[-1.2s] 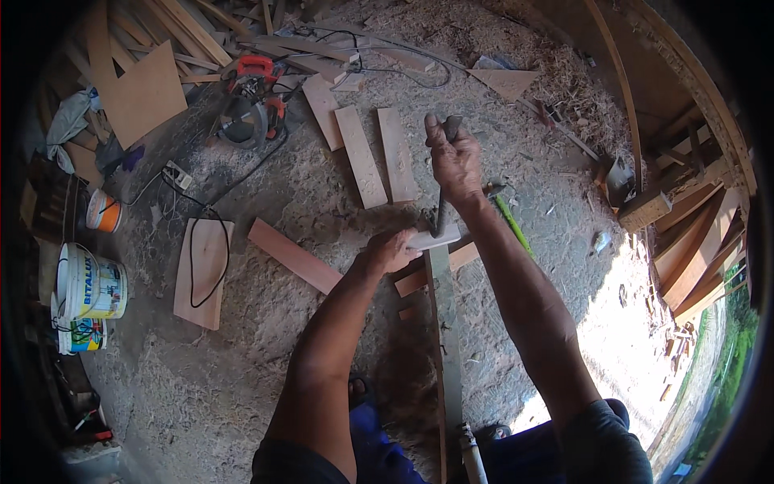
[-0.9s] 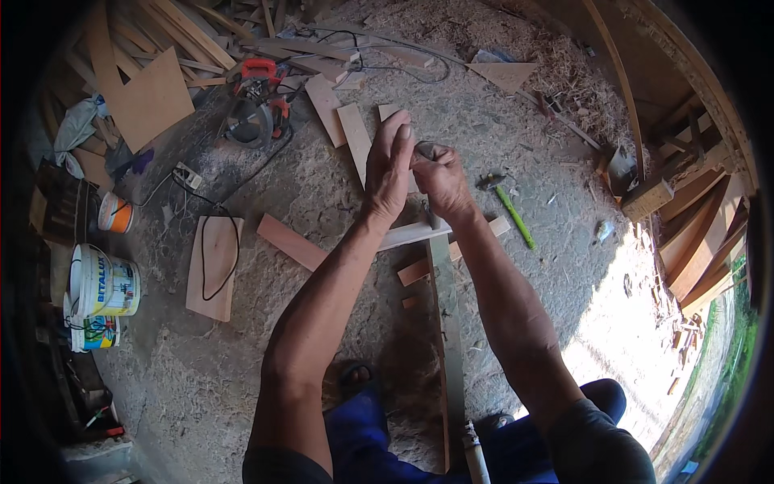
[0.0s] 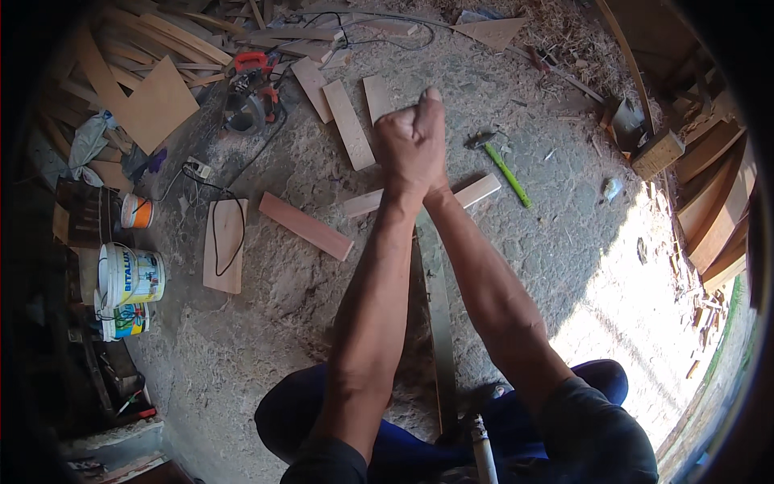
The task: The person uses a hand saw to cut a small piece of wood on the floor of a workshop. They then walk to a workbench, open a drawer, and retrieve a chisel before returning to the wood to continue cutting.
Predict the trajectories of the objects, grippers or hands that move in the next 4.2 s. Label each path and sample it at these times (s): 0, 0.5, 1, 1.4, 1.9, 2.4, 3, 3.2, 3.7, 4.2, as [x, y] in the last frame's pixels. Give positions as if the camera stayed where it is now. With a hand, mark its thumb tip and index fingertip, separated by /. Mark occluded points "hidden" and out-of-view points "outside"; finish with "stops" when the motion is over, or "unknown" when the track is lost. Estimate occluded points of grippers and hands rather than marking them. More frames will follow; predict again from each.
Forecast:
dark metal crowbar: hidden hidden [406, 211] [411, 215] [410, 225] [432, 214] [420, 243] [468, 243] [481, 270] [526, 316]
small pale wood block: [373, 201] [373, 201] [373, 201] [373, 201] [373, 201] [373, 201] [373, 201] [373, 201] [373, 215] [384, 260]
left hand: [429, 93]/[425, 137] [443, 192]/[435, 226] [468, 263]/[459, 280] [479, 260]/[466, 282] [387, 214]/[406, 216] [453, 216]/[457, 220] [452, 243]/[458, 253] [435, 220]/[437, 224] [382, 245]/[368, 230] [361, 292]/[353, 277]
right hand: [383, 128]/[390, 134] [427, 182]/[397, 195] [462, 257]/[425, 220] [422, 239]/[415, 211] [426, 250]/[439, 240] [449, 243]/[451, 235] [442, 286]/[438, 271] [492, 279]/[494, 261] [512, 326]/[509, 301] [507, 338]/[505, 318]

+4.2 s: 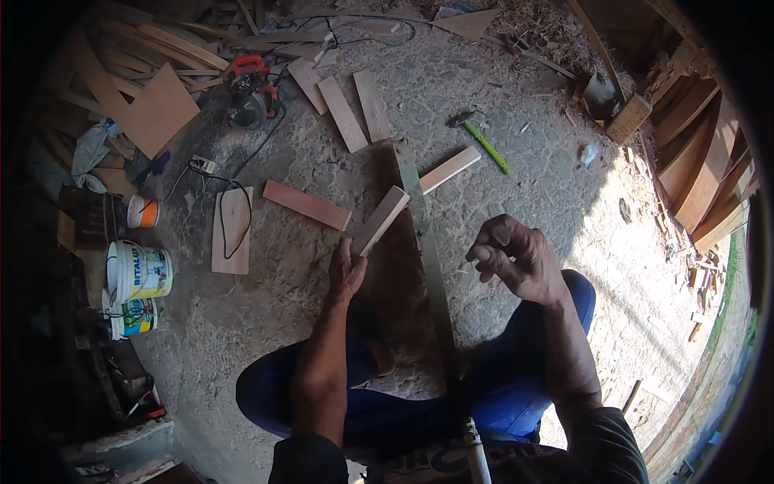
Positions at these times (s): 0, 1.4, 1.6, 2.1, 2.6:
dark metal crowbar: [497, 236] [418, 235] [416, 241] stops
small pale wood block: [380, 221] [418, 277] [418, 279] [423, 281] [428, 278]
left hand: [362, 256]/[355, 245] [413, 291]/[406, 277] [412, 292]/[405, 279] [421, 291]/[413, 277] [420, 286]/[416, 276]
right hand: [483, 253]/[481, 242] [397, 191]/[405, 206] [392, 195]/[400, 208] [407, 199]/[406, 206] [395, 192]/[396, 200]

